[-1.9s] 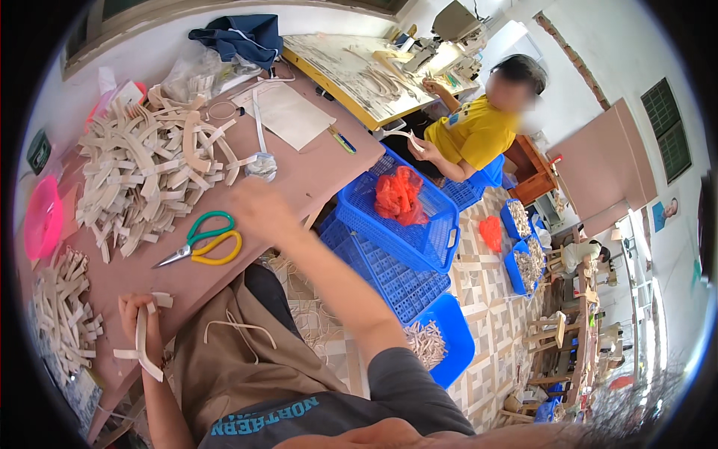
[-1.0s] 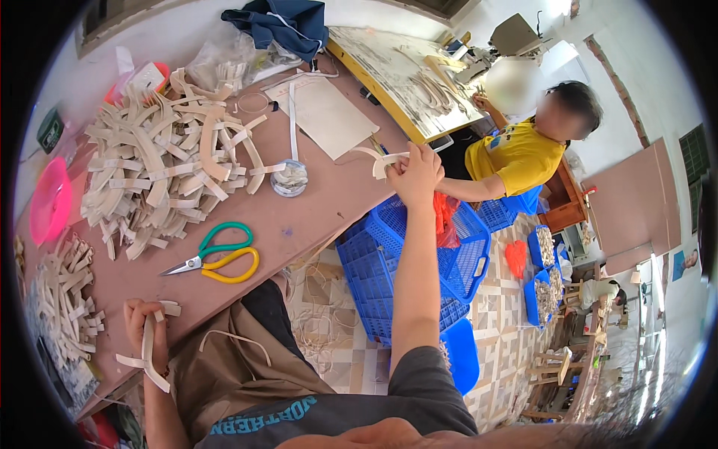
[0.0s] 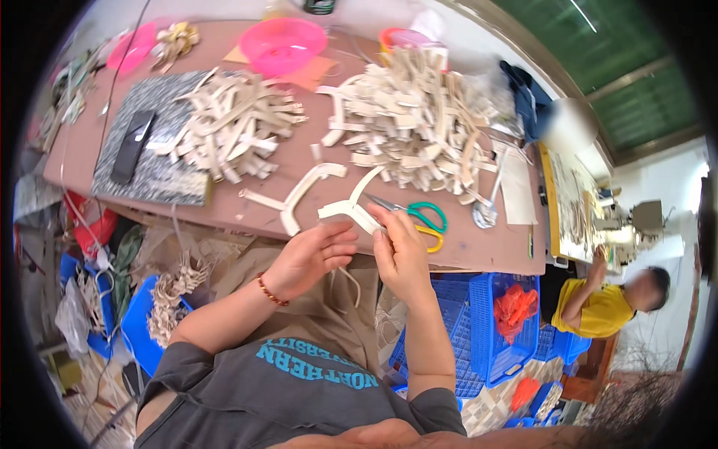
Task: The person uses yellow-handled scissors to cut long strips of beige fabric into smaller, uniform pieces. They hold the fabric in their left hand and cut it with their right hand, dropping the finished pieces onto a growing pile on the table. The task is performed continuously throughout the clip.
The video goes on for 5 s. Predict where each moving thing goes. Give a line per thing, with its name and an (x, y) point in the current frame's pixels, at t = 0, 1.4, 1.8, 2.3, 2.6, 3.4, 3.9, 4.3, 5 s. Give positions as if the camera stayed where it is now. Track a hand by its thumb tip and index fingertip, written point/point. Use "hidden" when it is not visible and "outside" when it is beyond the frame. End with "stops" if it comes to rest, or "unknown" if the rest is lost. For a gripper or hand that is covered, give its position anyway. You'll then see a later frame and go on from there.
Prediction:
beige Y-shaped strap: (357, 210) (293, 224) (287, 220) (287, 223) (288, 221) (287, 218) (292, 219) stops
left hand: (325, 226)/(348, 225) (296, 224)/(305, 211) (296, 226)/(302, 211) (301, 237)/(303, 218) (291, 220)/(297, 211) (296, 227)/(300, 217) (294, 222)/(298, 213) stops
right hand: (380, 234)/(375, 211) (327, 235)/(316, 230) (325, 232)/(326, 228) (321, 242)/(321, 233) (337, 237)/(340, 232) (319, 229)/(325, 230) (321, 243)/(316, 243) (320, 242)/(315, 245) (331, 243)/(323, 242)

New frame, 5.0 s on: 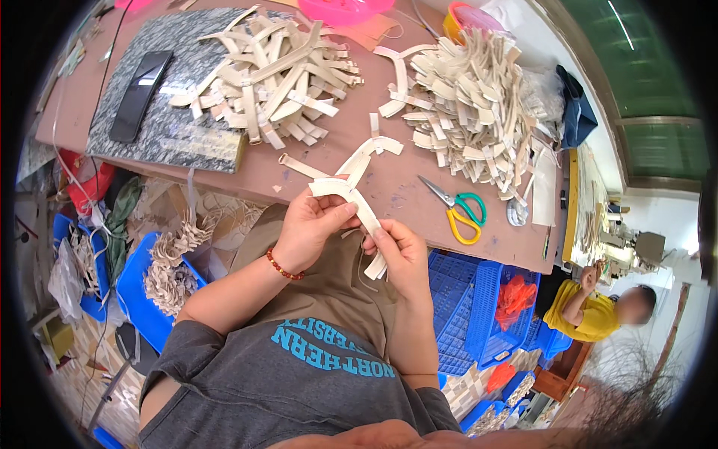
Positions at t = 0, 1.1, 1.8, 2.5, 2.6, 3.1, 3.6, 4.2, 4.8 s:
scissors with yellow and green handles: (454, 207) (454, 207) (455, 206) (453, 260) (445, 267) (401, 290) (421, 288) (408, 315) (397, 311)
beige branched strap with buckle: (349, 163) (349, 163) (350, 157) (393, 218) (385, 211) (376, 222) (378, 231) (360, 207) (362, 216)
beige Y-shaped strap: (362, 210) (563, 264) hidden hidden hidden hidden hidden hidden hidden
left hand: (348, 207)/(350, 187) (359, 236)/(365, 225) (360, 157)/(363, 142) (399, 229)/(402, 220) (390, 259)/(390, 257) (404, 243)/(395, 246) (391, 264)/(397, 249) (375, 232)/(381, 212) (380, 245)/(386, 224)
right hand: (383, 229)/(373, 226) (569, 271)/(568, 266) (469, 220)/(474, 207) (409, 251)/(422, 250) (405, 253)/(419, 254) (386, 269)/(402, 274) (388, 274)/(405, 277) (409, 348)/(380, 322) (394, 335)/(369, 315)

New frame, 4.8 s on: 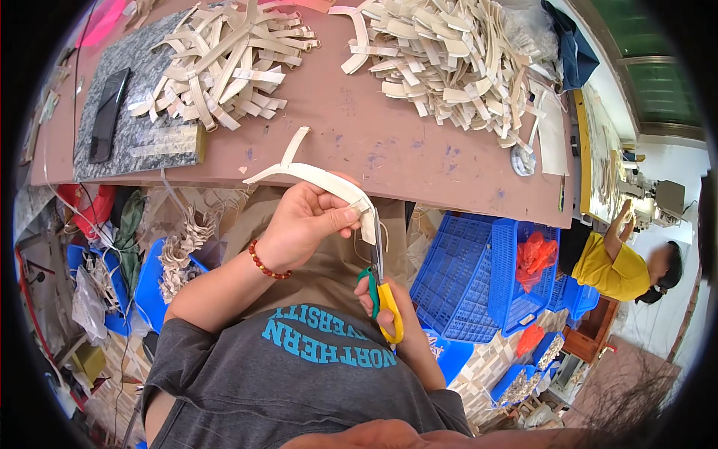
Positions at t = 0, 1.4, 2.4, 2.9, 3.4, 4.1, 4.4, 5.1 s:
beige branched strap with buckle: (332, 184) (332, 193) (337, 191) (336, 189) (338, 190) (339, 192) (338, 191) (340, 203)
left hand: (352, 213)/(358, 188) (354, 234)/(362, 207) (354, 232)/(362, 204) (352, 230)/(360, 203) (352, 234)/(363, 207) (354, 239)/(365, 209) (355, 239)/(366, 208) (349, 252)/(365, 225)
right hand: (382, 314)/(360, 292) (362, 320)/(371, 301) (372, 322)/(363, 302) (359, 322)/(370, 299) (364, 320)/(380, 298) (363, 323)/(371, 304) (362, 322)/(374, 304) (363, 320)/(380, 302)

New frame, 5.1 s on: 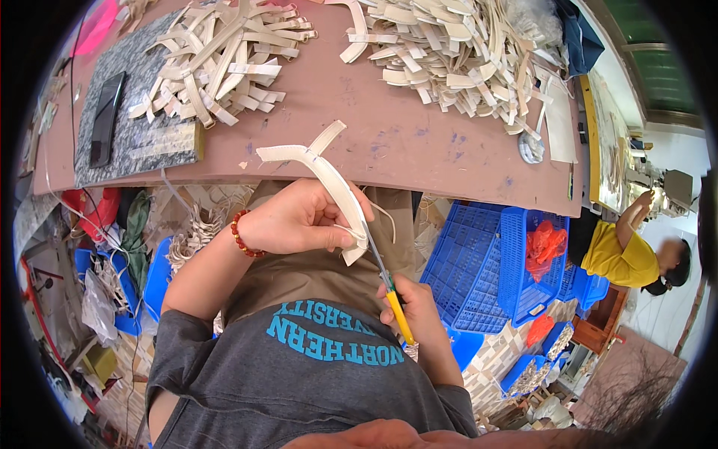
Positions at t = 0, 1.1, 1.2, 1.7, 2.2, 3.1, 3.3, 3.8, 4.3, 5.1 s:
beige branched strap with buckle: (342, 195) (356, 200) (356, 199) (358, 203) (354, 194) (365, 213) (366, 217) (367, 223) (354, 230) (354, 236)
left hand: (353, 245)/(369, 217) (352, 215)/(357, 203) (354, 216)/(357, 204) (356, 223)/(362, 207) (351, 201)/(361, 181) (356, 207)/(362, 188) (358, 215)/(365, 197) (363, 219)/(373, 201) (353, 203)/(359, 186) (346, 222)/(337, 225)
right hand: (370, 314)/(387, 295) (364, 303)/(371, 292) (365, 302)/(369, 292) (378, 303)/(368, 294) (381, 305)/(368, 291) (383, 297)/(364, 288) (391, 304)/(362, 283) (390, 303)/(364, 290) (368, 301)/(367, 297) (358, 310)/(373, 287)

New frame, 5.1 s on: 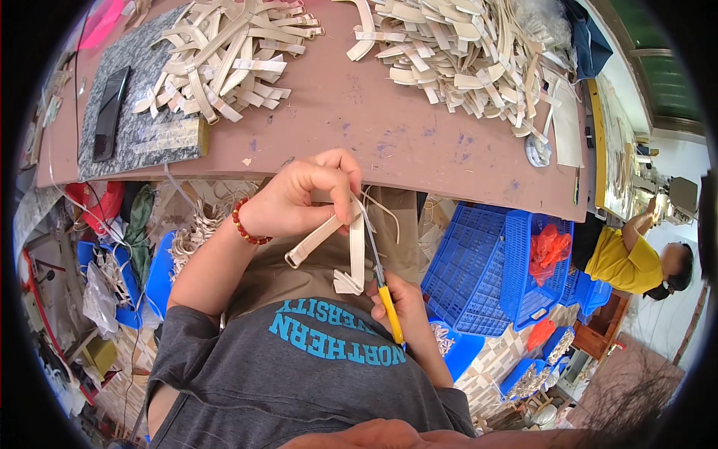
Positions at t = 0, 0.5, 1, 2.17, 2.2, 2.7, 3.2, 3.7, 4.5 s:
scissors with yellow and green handles: (380, 282) (383, 286) (383, 286) (376, 270) (376, 270) (391, 282) (393, 282) (391, 285) (397, 290)
beige branched strap with buckle: (357, 237) (348, 246) (347, 250) (367, 223) (367, 223) (372, 228) (371, 240) (372, 244) (360, 255)
left hand: (349, 223)/(340, 225) (343, 237)/(338, 241) (343, 240)/(333, 245) (362, 199)/(361, 175) (363, 198)/(362, 175) (374, 209)/(371, 178) (375, 221)/(368, 187) (377, 225)/(369, 190) (370, 239)/(368, 204)
right hand: (360, 310)/(375, 287) (363, 316)/(384, 296) (368, 311)/(384, 295) (361, 286)/(374, 278) (362, 286)/(375, 278) (387, 302)/(370, 295) (388, 303)/(374, 289) (400, 314)/(370, 290) (383, 307)/(380, 299)

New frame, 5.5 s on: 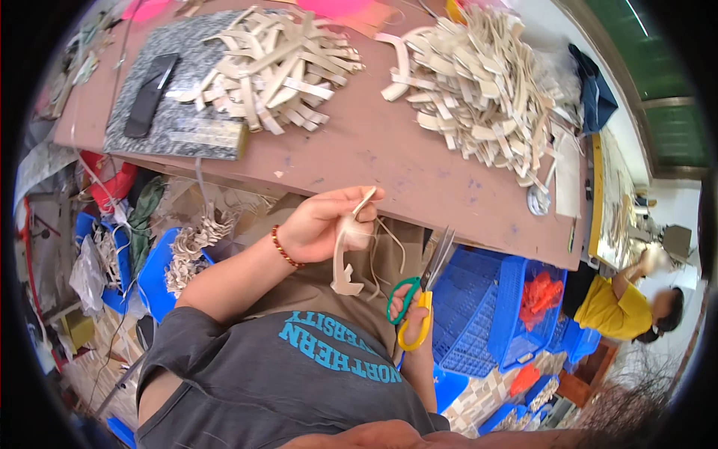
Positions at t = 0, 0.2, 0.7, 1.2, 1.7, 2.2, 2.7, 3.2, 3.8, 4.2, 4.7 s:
scissors with yellow and green handles: (422, 294) (410, 289) (399, 294) (401, 284) (405, 271) (414, 277) (394, 281) (444, 275) (431, 271) (449, 259) (444, 263)
beige branched strap with buckle: (340, 249) (329, 239) (328, 223) (328, 223) (356, 222) (340, 216) (354, 231) (370, 224) (219, 55) hidden hidden
left hand: (359, 202)/(385, 196) (343, 188)/(378, 179) (330, 175)/(351, 166) (329, 176)/(344, 169) (352, 226)/(370, 218) (354, 231)/(353, 218) (370, 256)/(370, 245) (381, 263)/(381, 251) (230, 46)/(219, 38) (521, 94)/(517, 88) (455, 89)/(453, 78)
right hand: (427, 312)/(399, 292) (413, 309)/(389, 291) (396, 308)/(378, 294) (371, 291)/(379, 282) (391, 268)/(388, 261) (376, 278)/(387, 270) (357, 274)/(387, 267) (415, 276)/(424, 268) (410, 269)/(418, 269) (424, 259)/(431, 259) (426, 262)/(430, 264)

